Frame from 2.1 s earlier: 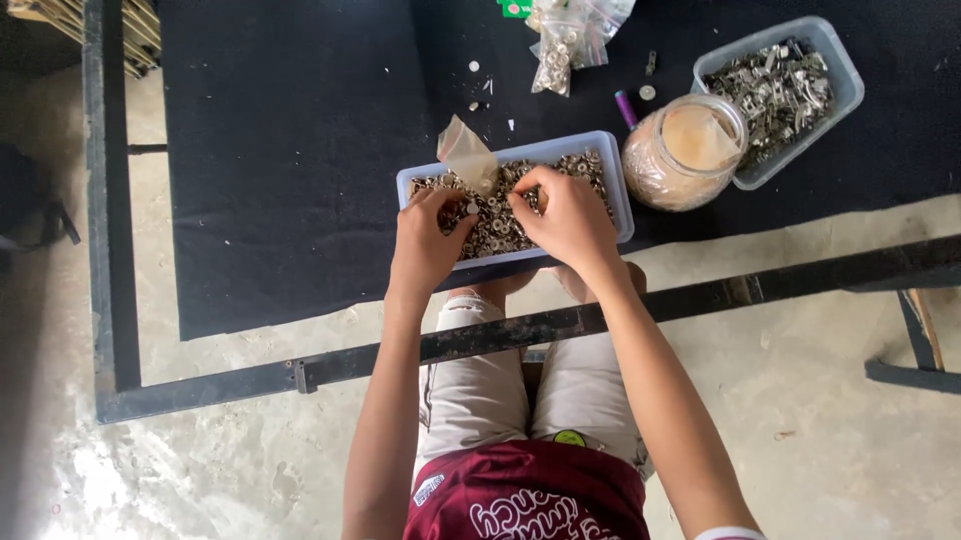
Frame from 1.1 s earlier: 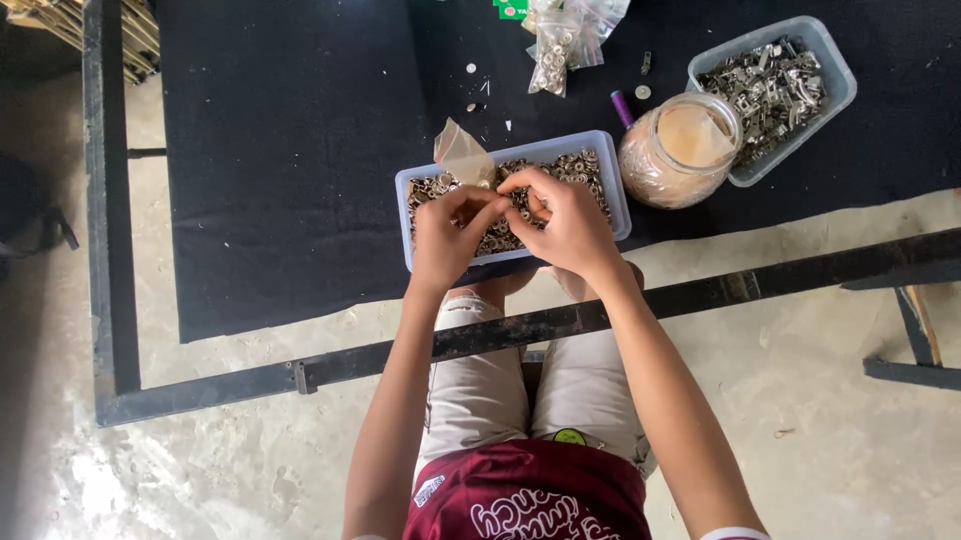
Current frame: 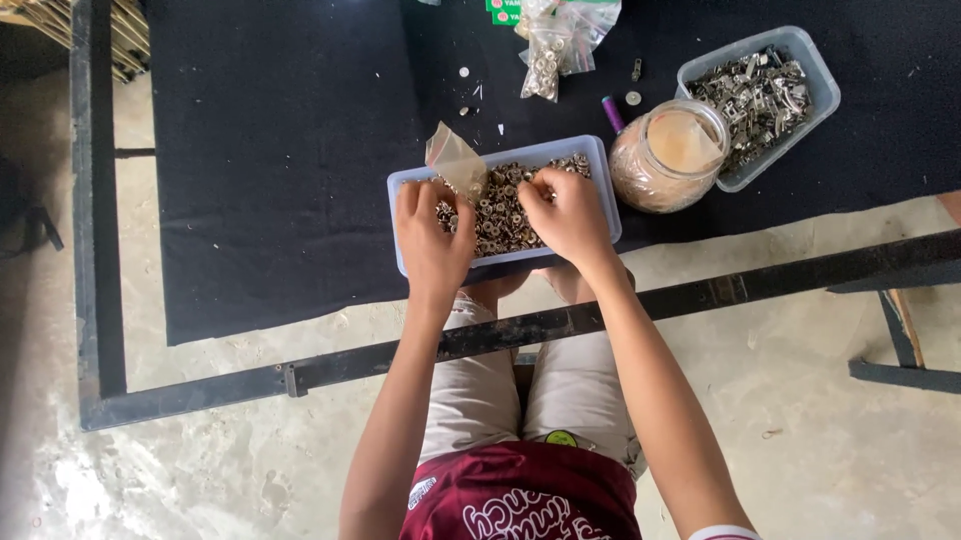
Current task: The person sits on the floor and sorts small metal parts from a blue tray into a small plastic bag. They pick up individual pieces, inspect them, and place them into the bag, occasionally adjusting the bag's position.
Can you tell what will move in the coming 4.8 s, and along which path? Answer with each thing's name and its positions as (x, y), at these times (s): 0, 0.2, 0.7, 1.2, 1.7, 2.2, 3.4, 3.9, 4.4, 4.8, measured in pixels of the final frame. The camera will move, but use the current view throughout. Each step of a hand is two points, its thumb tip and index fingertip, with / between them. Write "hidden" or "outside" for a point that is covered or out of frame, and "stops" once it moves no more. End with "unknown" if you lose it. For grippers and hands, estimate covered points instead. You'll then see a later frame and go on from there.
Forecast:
left hand: (454, 199)/(453, 207) (468, 214)/(448, 200) (466, 211)/(463, 210) (467, 209)/(469, 208) (470, 223)/(466, 207) (462, 217)/(461, 212) (474, 244)/(481, 227) (478, 238)/(472, 220) (485, 242)/(476, 229) (485, 226)/(483, 226)
right hand: (520, 188)/(524, 209) (501, 194)/(515, 205) (495, 226)/(500, 213) (497, 225)/(495, 216) (495, 234)/(495, 220) (495, 229)/(488, 215) (527, 207)/(523, 226) (503, 197)/(515, 221) (513, 208)/(484, 205) (490, 243)/(476, 219)

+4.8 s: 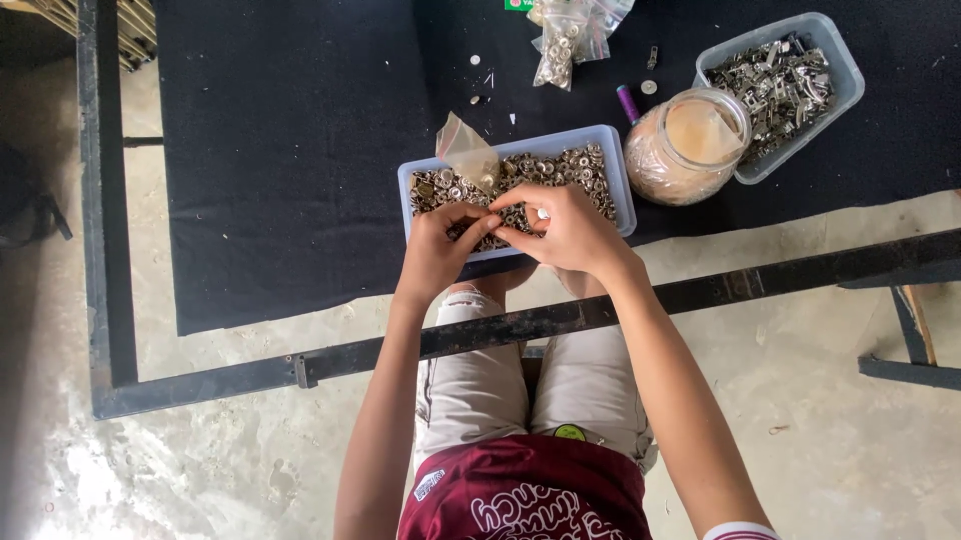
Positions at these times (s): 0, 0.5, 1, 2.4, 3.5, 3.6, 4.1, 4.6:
left hand: (499, 217)/(496, 217) (501, 218)/(501, 222) (498, 215)/(499, 218) (492, 210)/(487, 202) (498, 208)/(501, 193) (497, 208)/(500, 193) (487, 216)/(505, 202) (493, 215)/(477, 213)
right hand: (504, 234)/(489, 210) (505, 232)/(492, 215) (502, 224)/(488, 211) (548, 192)/(518, 196) (507, 207)/(498, 197) (507, 207)/(496, 198) (510, 203)/(507, 200) (551, 162)/(550, 192)

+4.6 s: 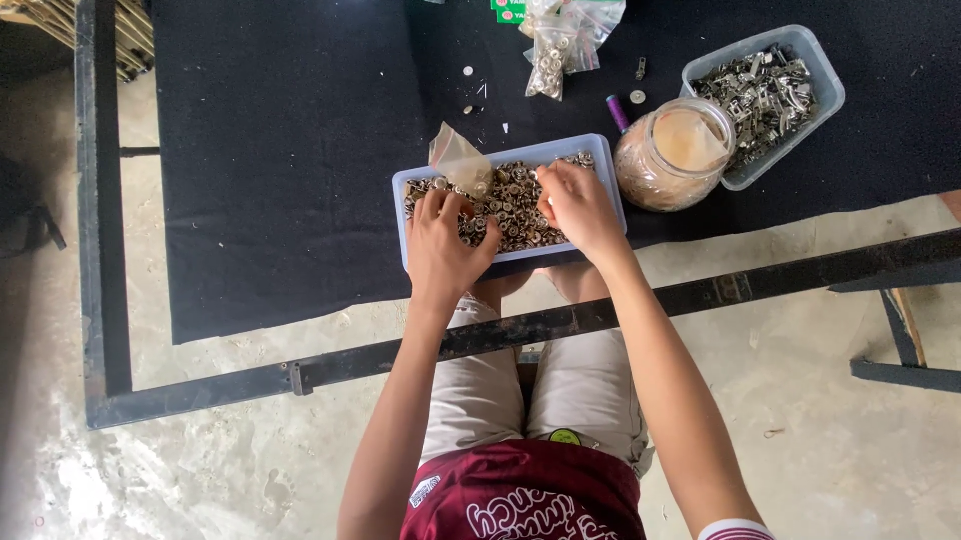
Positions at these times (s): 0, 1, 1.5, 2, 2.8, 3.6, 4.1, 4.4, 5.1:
small clear plastic zip bag: (459, 162) (459, 162) (459, 162) (459, 162) (459, 162) (459, 162) (444, 170) (460, 180) (495, 196)
left hand: (487, 223)/(471, 220) (458, 203)/(460, 198) (474, 211)/(453, 192) (451, 206)/(453, 201) (453, 210)/(455, 204) (460, 180)/(407, 160) (443, 171)/(443, 171) (458, 184)/(459, 173) (524, 210)/(498, 163)
right hand: (542, 171)/(541, 200) (533, 202)/(518, 205) (557, 188)/(518, 188) (534, 183)/(532, 178) (525, 198)/(538, 193) (530, 181)/(561, 209) (528, 179)/(559, 209) (530, 179)/(557, 207) (566, 189)/(535, 170)

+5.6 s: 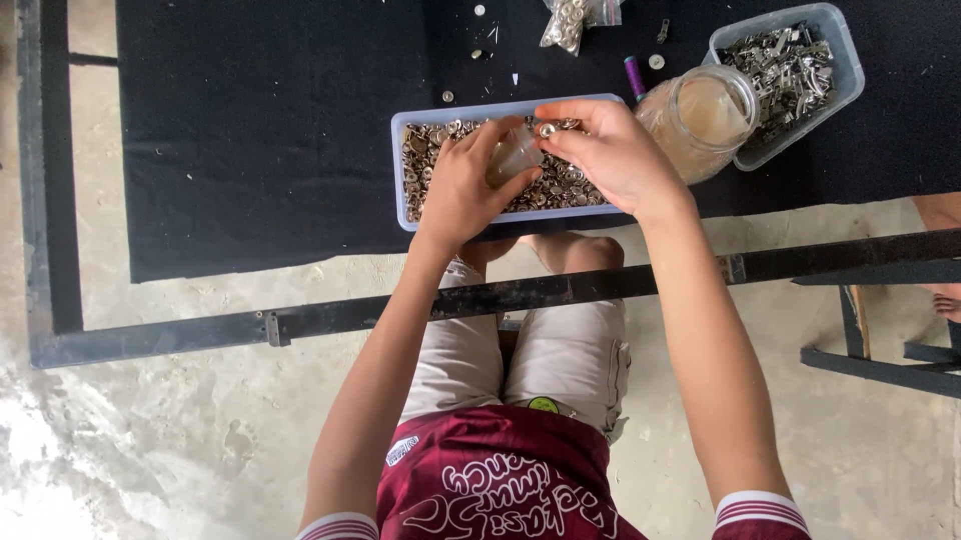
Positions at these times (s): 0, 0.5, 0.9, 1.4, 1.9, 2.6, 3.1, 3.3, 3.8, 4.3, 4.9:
small clear plastic zip bag: (512, 154) (508, 155) (511, 151) (507, 149) (502, 148) (492, 133) (488, 118) (472, 121) (425, 108) (412, 116) (412, 116)
left hand: (539, 171)/(519, 127) (533, 170)/(518, 128) (531, 169)/(517, 125) (532, 167)/(515, 121) (528, 159)/(510, 119) (504, 138)/(494, 118) (488, 120)/(497, 100) (458, 114)/(473, 97) (413, 100)/(387, 66) (528, 186)/(520, 147) (528, 160)/(538, 141)
right hand: (546, 137)/(533, 113) (550, 139)/(523, 110) (550, 145)/(518, 113) (543, 142)/(518, 112) (526, 124)/(521, 105) (526, 140)/(517, 125) (534, 169)/(551, 137) (541, 180)/(551, 158) (545, 154)/(542, 143) (534, 181)/(533, 146) (553, 147)/(542, 124)

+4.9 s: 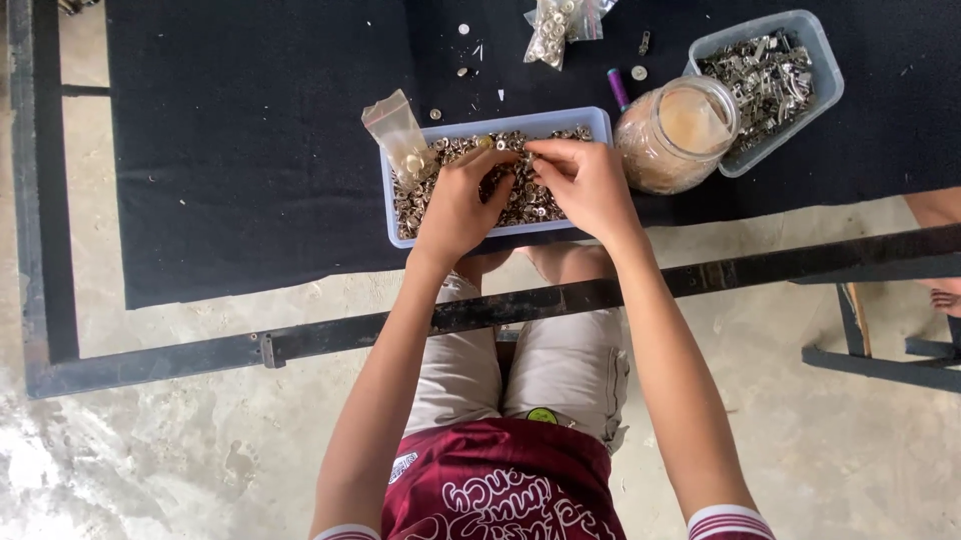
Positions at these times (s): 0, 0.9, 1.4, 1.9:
left hand: (513, 176)/(522, 157) (493, 163)/(496, 158) (505, 171)/(512, 162) (529, 206)/(529, 206)
right hand: (538, 162)/(526, 140) (522, 181)/(520, 164) (526, 176)/(522, 168) (534, 161)/(541, 158)

